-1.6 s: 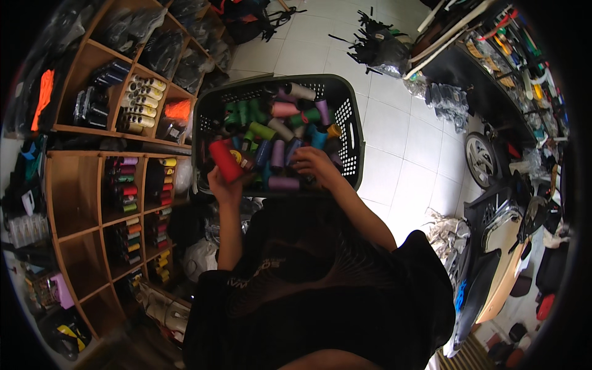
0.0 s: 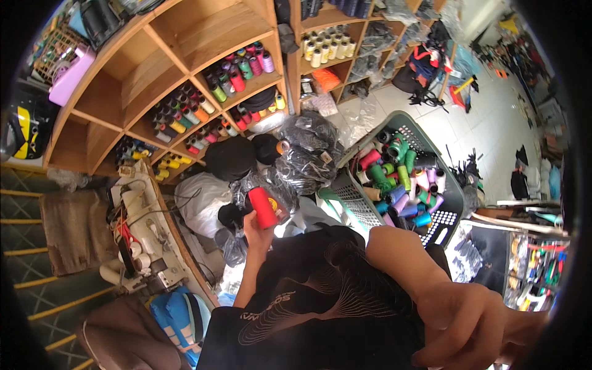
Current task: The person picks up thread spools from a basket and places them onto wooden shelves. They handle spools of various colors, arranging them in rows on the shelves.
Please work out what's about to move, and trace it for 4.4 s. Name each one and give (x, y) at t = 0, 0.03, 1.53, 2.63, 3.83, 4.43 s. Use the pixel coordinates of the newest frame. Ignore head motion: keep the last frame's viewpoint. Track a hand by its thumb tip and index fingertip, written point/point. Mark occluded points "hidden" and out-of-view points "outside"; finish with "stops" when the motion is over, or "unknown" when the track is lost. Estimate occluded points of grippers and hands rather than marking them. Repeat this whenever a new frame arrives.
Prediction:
red thread spool: (263, 207) (265, 205) (281, 160) (282, 155) stops
maroon thread spool with yellow label: (274, 203) (276, 201) (274, 182) (273, 160) (257, 75) (248, 71)
left hand: (251, 210)/(264, 201) (251, 210)/(264, 201) (275, 181)/(266, 175) (279, 160)/(269, 152) (257, 75)/(248, 69) (254, 67)/(233, 68)
right hand: outside outside (281, 158)/(283, 157) (282, 152)/(280, 150) (284, 154)/(283, 150) (284, 152)/(285, 149)

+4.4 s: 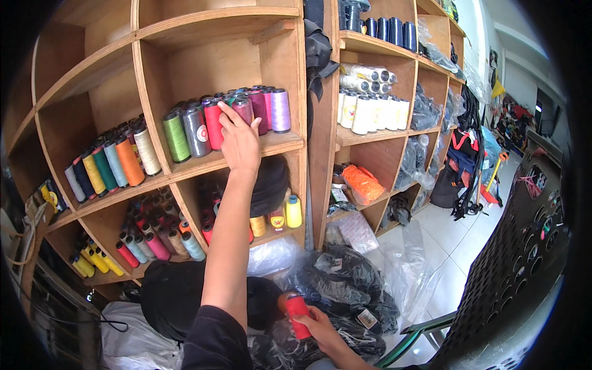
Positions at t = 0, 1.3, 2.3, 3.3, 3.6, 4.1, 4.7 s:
red thread spool: (299, 316) (331, 286) (259, 113) (262, 122) stops
left hand: (258, 120)/(219, 105) (268, 172)/(257, 143) (269, 187)/(255, 144) unknown
right hand: (294, 316)/(295, 311) (328, 285)/(335, 276) (251, 130)/(274, 117) outside outside unknown

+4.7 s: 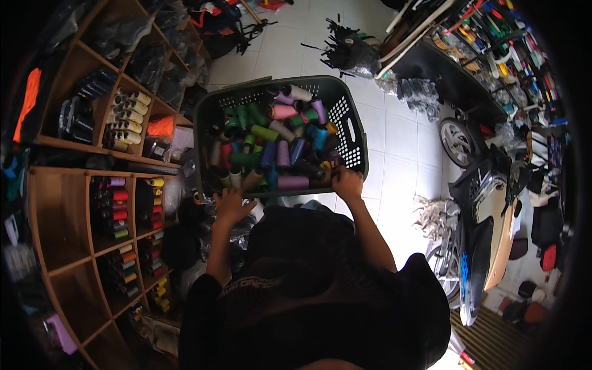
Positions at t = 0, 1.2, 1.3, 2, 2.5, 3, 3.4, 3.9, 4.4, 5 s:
dark blue thread spool: (268, 154) (268, 154) (268, 154) (269, 156) (342, 146) (333, 142) (261, 138) (240, 143) stops
white thread spool: (236, 179) (236, 179) (236, 179) (236, 179) (234, 172) (231, 164) (232, 172) (257, 161) (338, 151) (335, 164)
green thread spool: (244, 160) (244, 160) (244, 160) (244, 160) (244, 160) (244, 160) (244, 160) (244, 160) (251, 164) (242, 173)
left hand: (254, 203)/(242, 190) (245, 108)/(212, 64) (225, 137)/(211, 117) (237, 188)/(228, 176) (238, 182)/(231, 168) (224, 170)/(220, 172) (233, 179)/(236, 174) (265, 176)/(252, 161) (240, 172)/(241, 156) (231, 187)/(231, 170)
right hand: (337, 177)/(338, 173) (323, 163)/(325, 157) (318, 163)/(319, 157) (271, 165)/(269, 148) (336, 147)/(349, 143) (327, 145)/(342, 136) (264, 151)/(270, 130) (264, 163)/(267, 160) (334, 160)/(346, 154) (333, 173)/(343, 164)

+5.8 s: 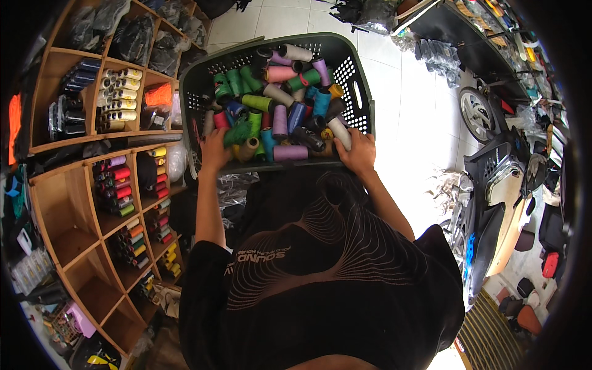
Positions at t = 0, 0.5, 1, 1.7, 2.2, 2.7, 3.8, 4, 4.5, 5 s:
white thread spool: (339, 132) (339, 132) (339, 132) (339, 132) (339, 132) (338, 133) (339, 129) (332, 124) (319, 126) (323, 123)
green thread spool: (237, 134) (259, 113) (252, 118) stops
tan thread spool: (247, 150) (248, 148) (249, 147) (236, 146) (231, 145) (227, 141) (201, 153) (201, 153) (207, 147) (213, 150)
left hand: (229, 149)/(227, 130) (264, 131)/(248, 113) (249, 158)/(241, 138) (238, 146)/(229, 136) (225, 135)/(217, 129) (212, 134)/(212, 128) (185, 139)/(202, 136) (189, 137)/(204, 136) (197, 132)/(212, 131) (206, 139)/(213, 135)
right hand: (337, 141)/(348, 131) (337, 141)/(349, 132) (337, 141)/(349, 132) (337, 141)/(349, 132) (337, 141)/(348, 132) (336, 141)/(348, 132) (335, 135)/(347, 128) (328, 128)/(339, 127) (321, 131)/(323, 126) (320, 132)/(328, 118)

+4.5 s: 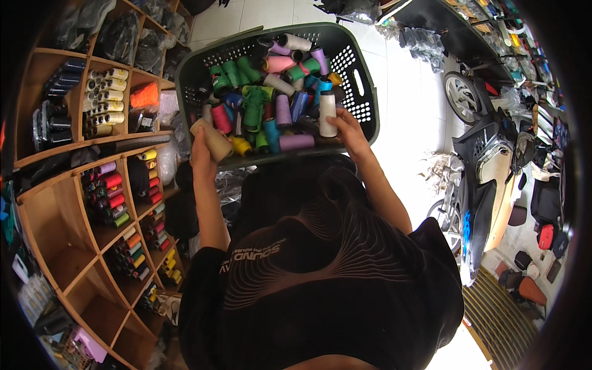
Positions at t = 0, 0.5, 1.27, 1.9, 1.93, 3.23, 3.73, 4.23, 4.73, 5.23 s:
white thread spool: (327, 114) (330, 111) (317, 110) (279, 128) (277, 127) (256, 145) stops
tan thread spool: (213, 141) (217, 145) (220, 149) (208, 163) (207, 163) (223, 139) (223, 139) (214, 140) (225, 133) (231, 144)
turquoise thread spool: (324, 88) (324, 88) (324, 88) (324, 88) (324, 88) (328, 103) (331, 91) (335, 96) (338, 101) (325, 100)
left hand: (197, 127)/(212, 125) (208, 134)/(214, 130) (231, 149)/(210, 137) (194, 155)/(200, 148) (192, 156)/(200, 148) (208, 133)/(218, 122) (206, 131)/(220, 119) (199, 133)/(205, 124) (221, 126)/(211, 118) (233, 127)/(221, 124)
right hand: (329, 118)/(327, 114) (326, 119)/(331, 106) (318, 113)/(320, 111) (279, 132)/(284, 125) (276, 133)/(281, 125) (331, 111)/(337, 94) (342, 90)/(341, 95) (334, 103)/(329, 103) (335, 109)/(330, 100) (323, 112)/(323, 103)

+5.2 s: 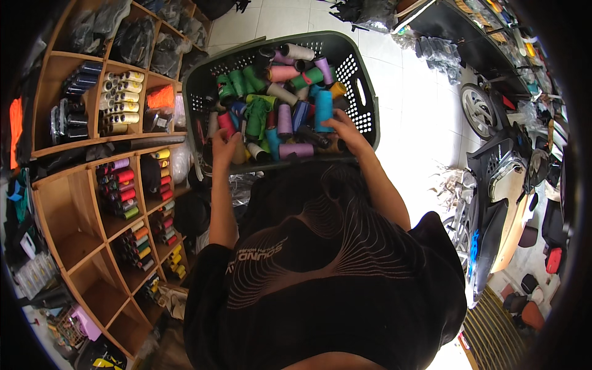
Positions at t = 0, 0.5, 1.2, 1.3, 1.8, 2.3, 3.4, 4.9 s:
turquoise thread spool: (324, 111) (254, 142) (242, 147) (238, 146) (238, 145) (239, 145) (242, 149) (237, 127)
golden yellow thread spool: (337, 90) (337, 90) (333, 88) (334, 88) (335, 97) (336, 99) (343, 105) (329, 109)
dark gray thread spool: hidden hidden hidden hidden hidden hidden (347, 127) (333, 129)
left hand: (238, 133)/(228, 129) (255, 123)/(250, 120) (244, 142)/(228, 139) (239, 140)/(225, 140) (246, 141)/(229, 139) (248, 140)/(230, 138) (218, 132)/(231, 129) (214, 134)/(216, 130)
right hand: (323, 123)/(326, 113) (301, 125)/(299, 119) (322, 97)/(341, 86) (326, 99)/(341, 89) (333, 102)/(340, 98) (329, 105)/(338, 99) (354, 110)/(356, 113) (337, 113)/(340, 114)

